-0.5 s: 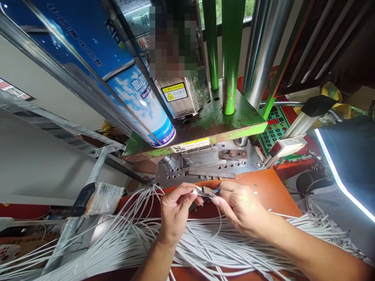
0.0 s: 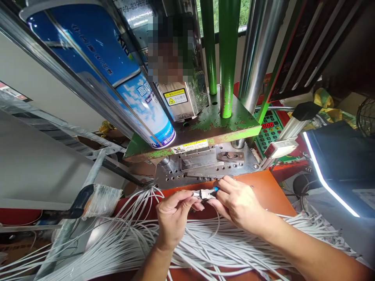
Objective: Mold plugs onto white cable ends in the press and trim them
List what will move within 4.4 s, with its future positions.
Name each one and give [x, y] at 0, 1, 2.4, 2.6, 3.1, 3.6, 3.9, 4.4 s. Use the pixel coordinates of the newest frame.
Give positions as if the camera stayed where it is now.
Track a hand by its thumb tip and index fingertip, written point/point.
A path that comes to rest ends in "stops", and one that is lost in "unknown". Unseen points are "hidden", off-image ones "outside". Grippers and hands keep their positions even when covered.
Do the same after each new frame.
left hand: [193, 197]/[193, 194] [192, 197]/[193, 195] [193, 197]/[194, 196] [194, 196]/[195, 197] [193, 196]/[194, 196] [194, 195]/[195, 194] [190, 192]/[192, 190] [189, 191]/[191, 189]

